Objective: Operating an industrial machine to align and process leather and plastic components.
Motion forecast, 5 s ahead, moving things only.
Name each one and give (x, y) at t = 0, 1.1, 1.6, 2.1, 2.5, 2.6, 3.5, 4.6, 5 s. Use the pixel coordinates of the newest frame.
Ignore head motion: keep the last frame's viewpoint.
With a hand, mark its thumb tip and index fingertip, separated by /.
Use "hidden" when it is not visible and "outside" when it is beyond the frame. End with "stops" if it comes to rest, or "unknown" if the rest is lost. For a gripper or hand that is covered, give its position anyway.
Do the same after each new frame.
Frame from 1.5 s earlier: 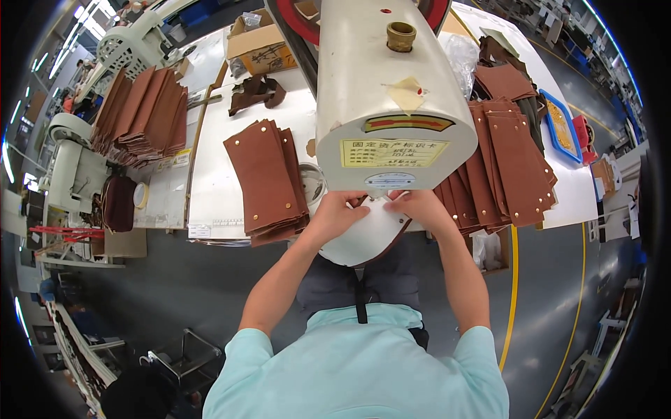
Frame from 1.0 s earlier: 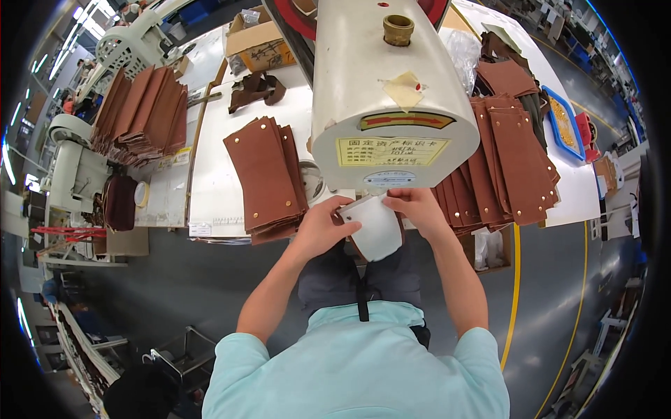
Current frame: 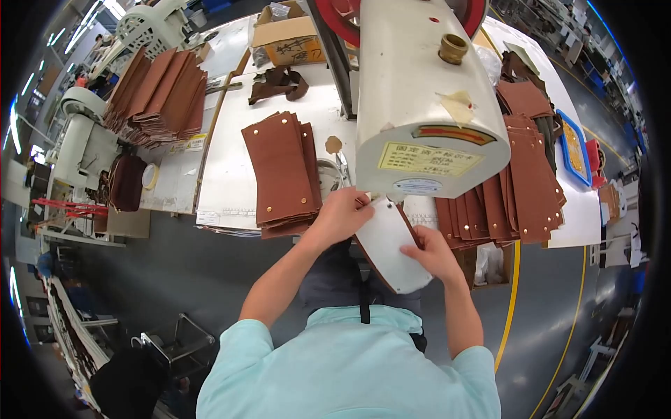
brown leather panel with white backing: (392, 245) (535, 180) stops
brown leather panel with white backing: (280, 168) (220, 210) (381, 266) (390, 235) (389, 234) (389, 232) (380, 232) (386, 248) (364, 243)
left hand: (365, 210)/(369, 194) (183, 248)/(176, 236) (367, 256)/(365, 232) (374, 206)/(373, 204) (374, 204)/(376, 193) (373, 204)/(375, 192) (364, 213)/(370, 198) (347, 226)/(346, 202) (351, 244)/(355, 219)
right hand: (401, 252)/(402, 242) (364, 275)/(359, 264) (389, 249)/(387, 241) (415, 209)/(404, 210) (413, 208)/(402, 208) (414, 209)/(403, 208) (383, 204)/(384, 194) (429, 264)/(432, 260) (393, 196)/(393, 187)

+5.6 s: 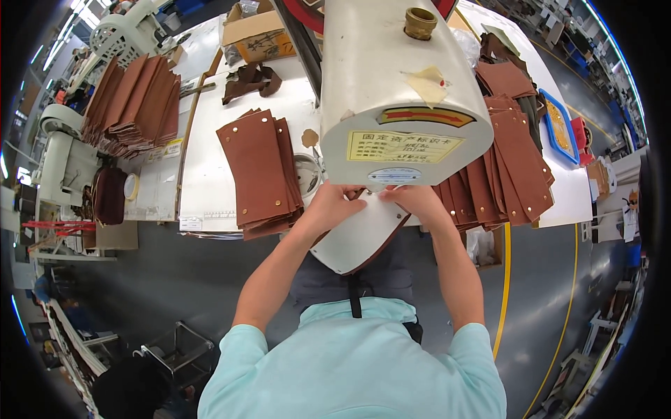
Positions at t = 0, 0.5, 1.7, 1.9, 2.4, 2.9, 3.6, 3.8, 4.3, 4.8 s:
brown leather panel with white backing: (359, 233) (374, 227) (494, 210) (574, 154) (523, 160) stops
brown leather panel with white backing: (256, 169) (256, 169) (256, 169) (254, 160) (221, 222) (379, 253) (384, 225) (384, 225) (369, 228) (380, 235)
left hand: (364, 205)/(361, 200) (350, 223)/(346, 204) (287, 209)/(274, 195) (278, 204)/(270, 197) (149, 292)/(141, 271) (354, 240)/(353, 232) (363, 195)/(363, 190) (362, 197)/(363, 188) (354, 201)/(358, 188) (359, 195)/(361, 184)
right hand: (382, 195)/(384, 177) (384, 198)/(384, 194) (517, 223)/(519, 209) (564, 167)/(573, 145) (346, 264)/(354, 233) (394, 226)/(386, 223) (406, 191)/(397, 193) (406, 193)/(396, 193) (372, 195)/(369, 186) (391, 222)/(393, 214)

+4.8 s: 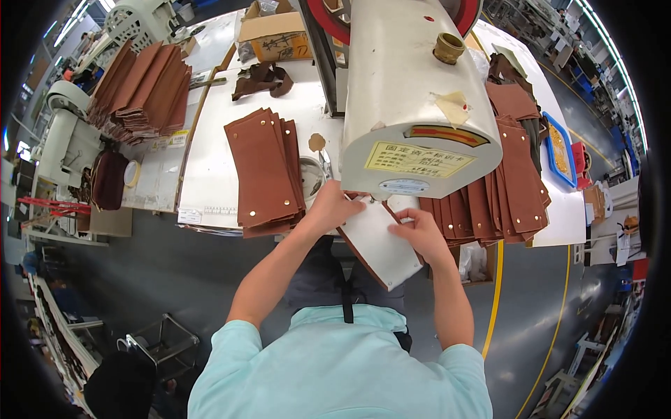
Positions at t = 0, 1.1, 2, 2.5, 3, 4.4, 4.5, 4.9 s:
brown leather panel with white backing: (380, 243) (359, 236) (372, 236) (370, 237) (441, 250) (524, 187) stops
brown leather panel with white backing: (261, 170) (261, 170) (261, 170) (261, 170) (261, 170) (376, 245) (375, 237) (376, 232)
left hand: (361, 203)/(365, 192) (364, 212)/(369, 194) (362, 214)/(361, 200) (362, 206)/(366, 193) (294, 206)/(286, 196) (365, 216)/(363, 211) (365, 208)/(361, 202) (366, 203)/(366, 193)
right hand: (391, 231)/(393, 224) (379, 200)/(380, 184) (374, 200)/(378, 183) (384, 210)/(388, 196) (464, 248)/(462, 235) (401, 218)/(389, 217) (403, 209)/(390, 209) (405, 203)/(392, 205)

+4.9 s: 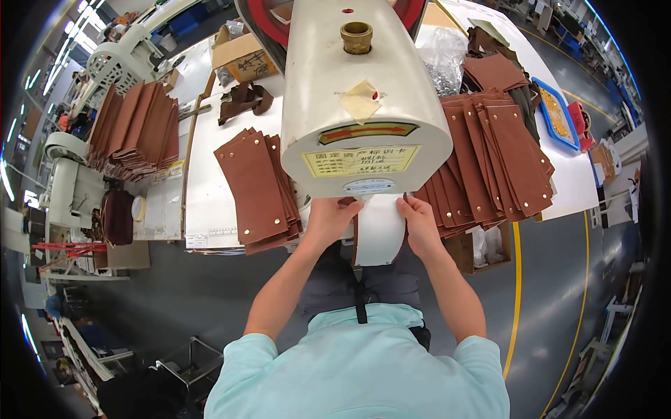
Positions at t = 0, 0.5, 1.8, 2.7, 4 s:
brown leather panel with white backing: (379, 230) (377, 229) (373, 233) (355, 247) (366, 231)
left hand: (360, 204)/(359, 194) (359, 208)/(357, 196) (357, 206)/(356, 186) (319, 266)/(321, 233) (353, 215)/(351, 195)
right hand: (399, 198)/(388, 201) (399, 200)/(388, 201) (377, 205)/(372, 189) (385, 204)/(385, 196) (371, 194)/(369, 183)

